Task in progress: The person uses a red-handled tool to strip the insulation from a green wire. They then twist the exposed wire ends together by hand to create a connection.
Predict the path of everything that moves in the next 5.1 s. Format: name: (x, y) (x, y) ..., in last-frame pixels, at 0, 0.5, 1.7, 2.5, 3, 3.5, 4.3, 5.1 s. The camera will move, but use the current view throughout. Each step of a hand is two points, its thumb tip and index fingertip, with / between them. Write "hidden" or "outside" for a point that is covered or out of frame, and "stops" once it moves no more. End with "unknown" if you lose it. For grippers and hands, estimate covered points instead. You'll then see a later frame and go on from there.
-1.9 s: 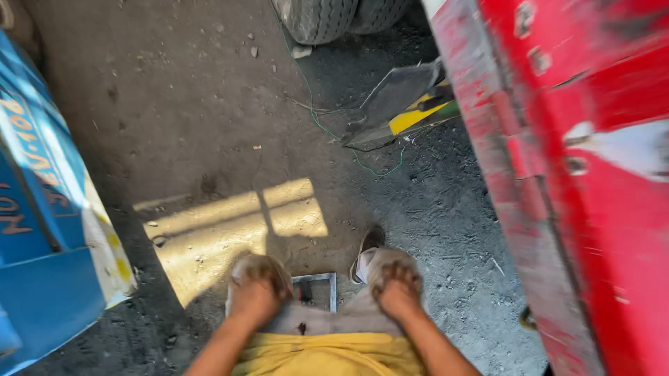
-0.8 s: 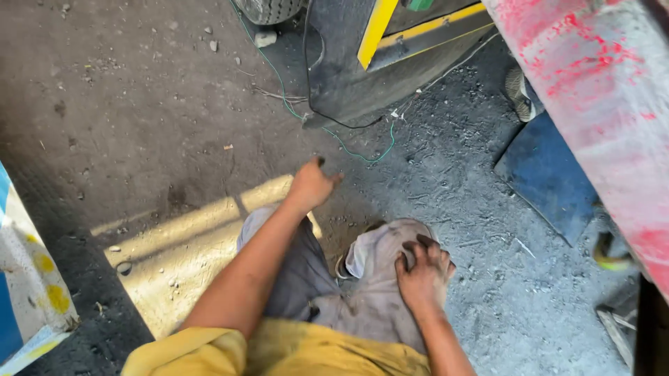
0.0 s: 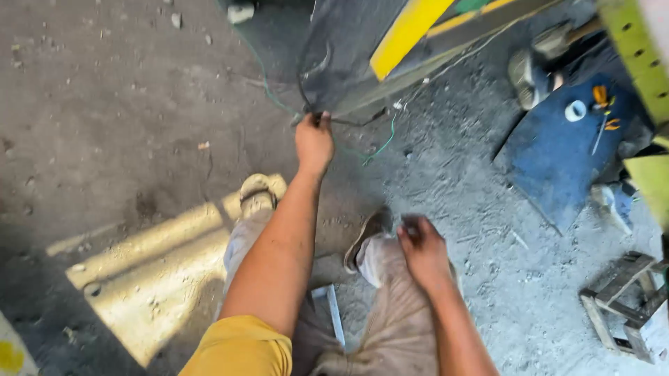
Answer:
black cable with red-handled clamp: (318, 117) (264, 151) (320, 221) (338, 228) (337, 227) (330, 222) stops
thin green wire: (350, 149) (350, 149) (350, 149) (350, 149) (374, 145) (383, 162) stops
thin wire bundle with white tags: (425, 81) (417, 106) (447, 109) (437, 95) (441, 93) (447, 95) (443, 98) (436, 96)
left hand: (322, 117)/(323, 124) (275, 128)/(287, 144) (362, 156)/(367, 174) (381, 154)/(380, 166) (380, 155)/(379, 168) (374, 152)/(374, 165) stops
right hand: (400, 235)/(404, 224) (368, 188)/(383, 159) (370, 209)/(370, 194) (396, 158)/(403, 146) (412, 151)/(411, 153) (426, 155)/(422, 151) (446, 155)/(444, 155) (446, 161)/(445, 161)

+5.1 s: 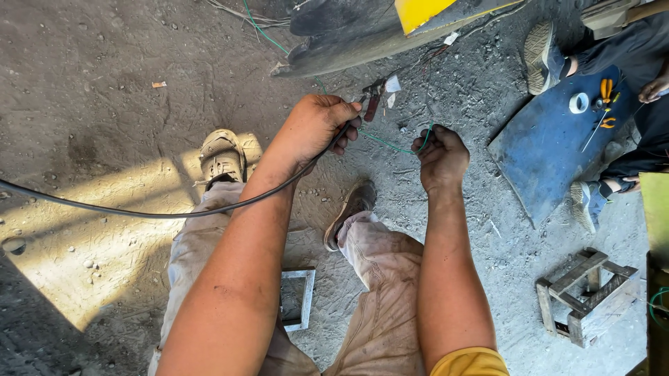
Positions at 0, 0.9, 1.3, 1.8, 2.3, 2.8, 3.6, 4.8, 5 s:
right hand: (442, 130)/(440, 129) (429, 122)/(430, 126) (427, 121)/(424, 120) (439, 124)/(426, 122) (430, 132)/(437, 127) (421, 137)/(424, 132) (430, 122)/(442, 125) (432, 131)/(431, 123) (437, 126)/(429, 120)

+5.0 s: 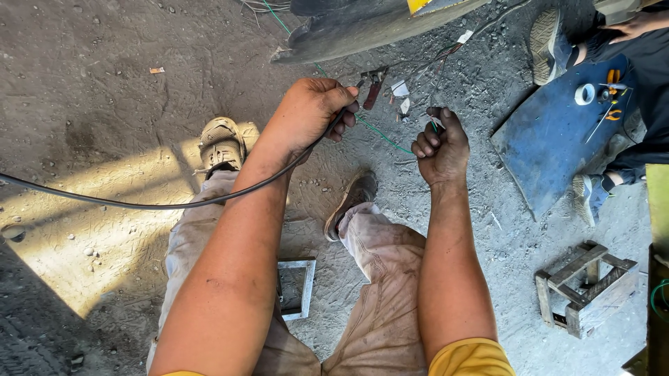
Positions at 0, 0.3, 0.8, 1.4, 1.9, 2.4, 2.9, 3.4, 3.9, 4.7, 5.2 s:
black cable with red-handled clamp: (290, 166) (289, 167) (290, 166) (294, 168) (300, 169) (309, 174) (311, 176) (307, 174) (301, 174) (296, 175) (295, 172)
thin green wire: (382, 135) (381, 140) (386, 136) (381, 146) (377, 150) (384, 145) (385, 143) (385, 141) (384, 137) (390, 134) (387, 131)
thin wire bundle with white tags: (458, 42) (459, 48) (458, 42) (454, 27) (454, 31) (462, 38) (462, 39) (460, 38) (458, 34) (447, 35) (445, 36)
left hand: (354, 92)/(351, 109) (354, 92)/(351, 109) (354, 92)/(351, 110) (359, 92)/(355, 110) (368, 105)/(363, 122) (377, 123)/(371, 138) (378, 130)/(370, 144) (373, 128)/(366, 142) (369, 119)/(361, 134) (356, 110)/(353, 127) (348, 112)/(355, 122)
right hand: (443, 117)/(434, 112) (433, 120)/(435, 120) (433, 117)/(435, 117) (422, 128)/(420, 123) (412, 120)/(412, 117) (403, 121)/(398, 111) (394, 113)/(389, 124) (386, 113)/(390, 120) (400, 119)/(403, 118) (414, 125)/(416, 127) (418, 125)/(419, 126)

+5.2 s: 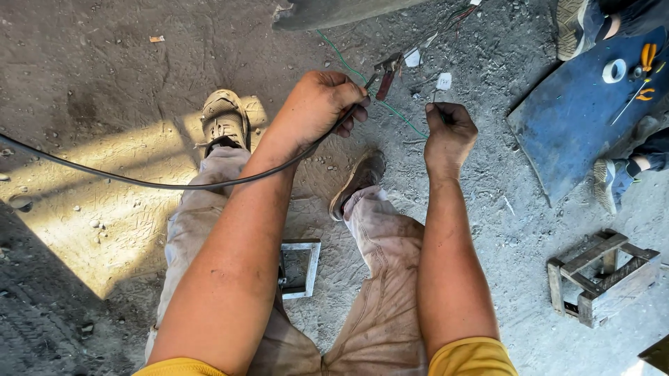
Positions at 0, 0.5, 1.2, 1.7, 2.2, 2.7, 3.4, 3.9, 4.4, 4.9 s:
black cable with red-handled clamp: (299, 158) (304, 159) (303, 167) (303, 163) (303, 161) (311, 163) (299, 155) (298, 155) (305, 167) (302, 174)
thin green wire: (398, 115) (402, 119) (400, 126) (394, 118) (397, 123) (399, 131) (403, 120) (399, 121) (404, 129) (400, 131)
left hand: (357, 93)/(364, 105) (367, 100)/(371, 106) (362, 111)/(367, 108) (361, 107)/(361, 102) (359, 113)/(360, 100) (365, 127)/(372, 114) (354, 108)/(357, 96) (356, 104)/(356, 92) (363, 126)/(370, 109) (367, 130)/(371, 115)
right hand: (431, 109)/(433, 110) (435, 110)/(439, 114) (445, 110)/(450, 117) (442, 97)/(446, 102) (445, 104)/(450, 108) (442, 109)/(444, 114) (456, 108)/(459, 114) (448, 106)/(456, 114) stops

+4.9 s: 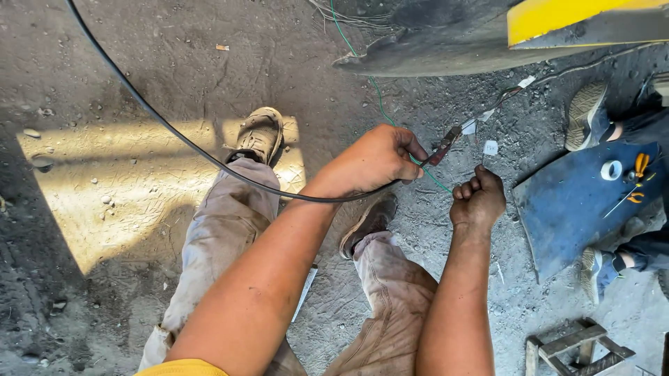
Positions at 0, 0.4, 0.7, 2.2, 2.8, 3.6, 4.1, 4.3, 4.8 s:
black cable with red-handled clamp: (345, 198) (346, 199) (343, 196) (350, 187) (352, 185) (345, 185) stops
thin green wire: (432, 176) (435, 177) (435, 177) (441, 167) stops
thin wire bundle with white tags: (517, 88) (520, 90) (520, 94) (526, 98) (528, 95) (521, 92) stops
left hand: (419, 174)/(423, 161) (421, 173)/(426, 161) (419, 167)/(424, 156) (415, 158)/(421, 147) (416, 158)/(419, 149) (408, 155)/(414, 142) stops
right hand: (481, 167)/(485, 172) (479, 166)/(484, 174) (479, 166)/(483, 175) (464, 162)/(469, 169) (467, 162)/(468, 168) (469, 161)/(474, 167) stops

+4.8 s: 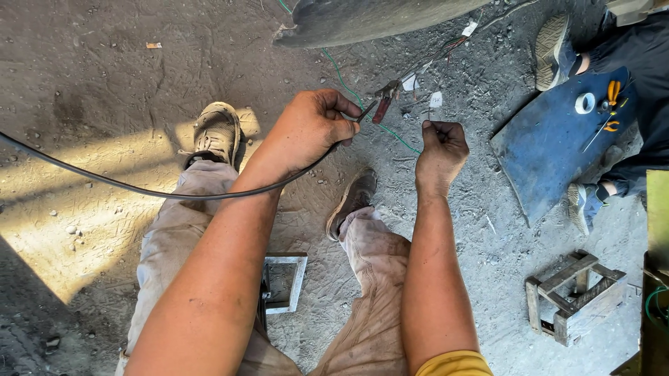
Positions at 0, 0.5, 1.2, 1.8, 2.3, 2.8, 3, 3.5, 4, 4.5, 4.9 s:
black cable with red-handled clamp: (293, 176) (294, 178) (294, 178) (290, 177) (295, 179) (304, 185) (307, 185) (309, 194) (314, 189) (304, 189) (298, 185)
thin green wire: (397, 137) (395, 138) (398, 136) (397, 136) (395, 137) (404, 143) (408, 144) (407, 147) (409, 150) (401, 146) (399, 141)
thin wire bundle with white tags: (462, 38) (459, 40) (464, 40) (459, 37) (463, 37) (451, 47) (451, 50) (442, 64) (442, 57) (451, 51) (452, 42)
left hand: (351, 132)/(357, 118) (352, 130)/(359, 117) (350, 132)/(356, 120) (345, 130)/(351, 117) (353, 131)/(360, 118) (356, 135)/(361, 124) (361, 137)/(366, 129) (369, 146)/(370, 136) (375, 142)/(373, 137) (364, 138)/(367, 126) (356, 135)/(362, 125)
right hand: (426, 124)/(431, 128) (425, 124)/(430, 128) (426, 126)/(430, 130) (431, 124)/(436, 130) (429, 124)/(436, 129) (437, 128)/(441, 131) (442, 131)/(445, 134) (442, 134)/(445, 137) (440, 133)/(444, 137) (440, 126)/(444, 132) (438, 124)/(442, 126)

